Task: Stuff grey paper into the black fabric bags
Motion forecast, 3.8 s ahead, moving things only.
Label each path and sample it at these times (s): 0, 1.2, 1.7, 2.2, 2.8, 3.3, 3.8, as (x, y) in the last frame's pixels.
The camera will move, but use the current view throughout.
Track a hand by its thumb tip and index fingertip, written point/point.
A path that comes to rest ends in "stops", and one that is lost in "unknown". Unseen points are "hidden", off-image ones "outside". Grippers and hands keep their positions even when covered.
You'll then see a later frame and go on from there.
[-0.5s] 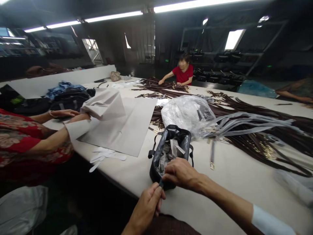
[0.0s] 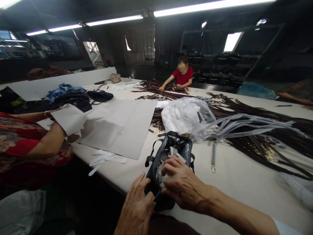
black fabric bag with handles: (169, 168) (167, 177) (171, 175) (169, 175) (170, 172) (165, 166) (161, 161)
left hand: (152, 202)/(157, 199) (132, 179)/(135, 188) (149, 192)/(149, 160) (144, 182)/(147, 167) (144, 173)/(144, 182) (150, 171)/(153, 178) (157, 168)/(161, 181)
right hand: (163, 192)/(168, 191) (147, 178)/(149, 181) (153, 200)/(150, 164) (168, 179)/(161, 165) (149, 185)/(145, 175) (153, 171)/(148, 164) (168, 162)/(172, 174)

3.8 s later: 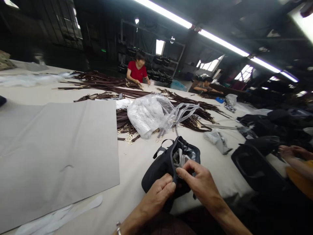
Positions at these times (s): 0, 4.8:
black fabric bag with handles: (171, 170) (148, 143)
left hand: (177, 181)/(182, 190) (117, 185)/(118, 185)
right hand: (179, 167)/(185, 176) (156, 131)/(151, 129)

